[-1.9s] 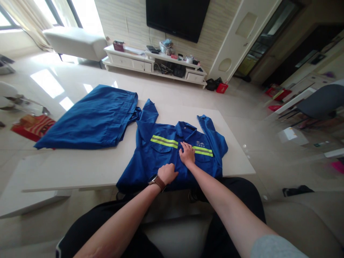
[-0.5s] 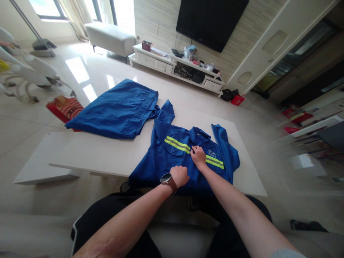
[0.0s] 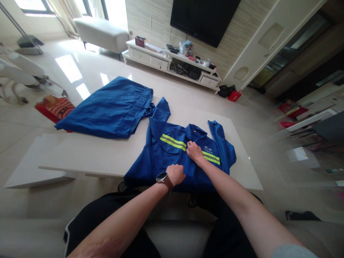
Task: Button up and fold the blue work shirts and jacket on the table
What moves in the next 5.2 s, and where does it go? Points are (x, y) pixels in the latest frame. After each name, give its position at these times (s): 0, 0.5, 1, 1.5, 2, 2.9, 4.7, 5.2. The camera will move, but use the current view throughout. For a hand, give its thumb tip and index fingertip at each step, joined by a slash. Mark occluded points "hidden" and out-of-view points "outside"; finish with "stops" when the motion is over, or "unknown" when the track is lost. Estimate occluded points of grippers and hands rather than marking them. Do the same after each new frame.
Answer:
left hand: (183, 173)/(181, 173) (183, 173)/(180, 173) (187, 167)/(185, 168) (192, 164)/(190, 165) (193, 163)/(192, 164) (196, 166)/(195, 168) (190, 165)/(189, 154) (191, 165)/(189, 154)
right hand: (188, 149)/(186, 145) (188, 149)/(187, 145) (205, 132)/(206, 134) (202, 132)/(203, 132) (200, 130)/(200, 129) (202, 140)/(201, 136) (295, 180)/(298, 180) unknown

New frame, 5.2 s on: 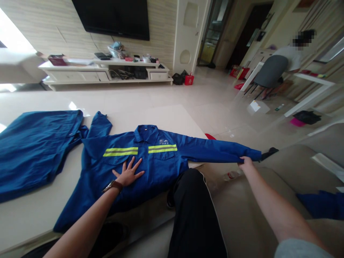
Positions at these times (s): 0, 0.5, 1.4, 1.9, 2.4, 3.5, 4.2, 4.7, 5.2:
blue work shirt with reflective stripes: (141, 163) (140, 163) (139, 168) (138, 166) hidden (135, 166) (132, 172) (131, 172) (129, 170)
left hand: (143, 170)/(141, 159) (137, 166)/(136, 160) (92, 178)/(95, 167) (85, 157)/(89, 157) unknown

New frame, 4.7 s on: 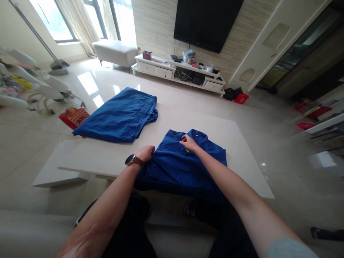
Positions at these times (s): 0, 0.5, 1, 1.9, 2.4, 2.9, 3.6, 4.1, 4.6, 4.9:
blue work shirt with reflective stripes: (184, 165) (180, 162) (181, 164) (187, 164) (185, 164) (182, 156) (187, 154) (192, 161) stops
left hand: (149, 156)/(154, 155) (145, 157)/(148, 155) (145, 160)/(150, 158) (153, 162)/(152, 157) (150, 163)/(152, 158) (155, 145)/(156, 141) (138, 175)/(132, 177) (144, 193)/(142, 194) (159, 186)/(151, 182) (157, 190)/(155, 179)
right hand: (180, 143)/(181, 140) (169, 133)/(170, 134) (172, 131)/(173, 130) (211, 192)/(211, 189) (206, 186)/(206, 174) (204, 161)/(204, 152) (221, 153)/(218, 151) (219, 197)/(219, 196) (222, 191)/(227, 189) (212, 196)/(213, 187)

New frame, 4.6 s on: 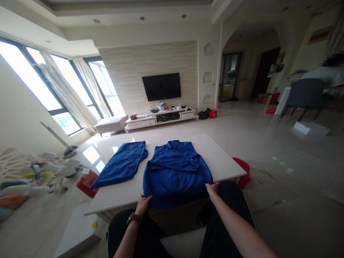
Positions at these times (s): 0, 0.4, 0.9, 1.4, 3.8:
left hand: (154, 195)/(149, 196) (155, 201)/(152, 194) (155, 205)/(154, 191) (154, 205)/(156, 194) (153, 207)/(154, 195)
right hand: (207, 184)/(212, 182) (200, 191)/(201, 185) (198, 194)/(197, 183) (198, 195)/(196, 182) (197, 193)/(198, 185)

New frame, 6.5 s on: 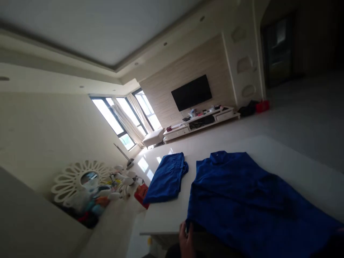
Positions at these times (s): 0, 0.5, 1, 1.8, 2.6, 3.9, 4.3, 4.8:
blue work shirt with reflective stripes: (242, 197) (247, 200) (235, 198) (226, 190) (240, 175) (281, 154) (278, 154) (281, 155)

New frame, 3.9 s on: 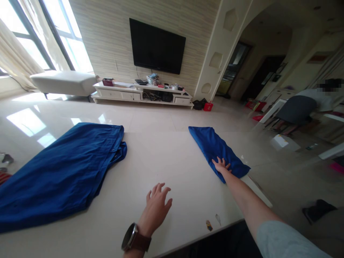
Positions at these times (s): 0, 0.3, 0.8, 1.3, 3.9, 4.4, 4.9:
blue work shirt with reflective stripes: (62, 172) (62, 172) (62, 172) (62, 172) outside (160, 24) (176, 23)
left hand: (169, 200)/(171, 192) (170, 201)/(172, 192) (162, 190)/(164, 184) (101, 197)/(105, 192) unknown
right hand: (212, 158)/(218, 157) (216, 163)/(219, 158) (175, 192)/(170, 186) (70, 218)/(66, 201) unknown

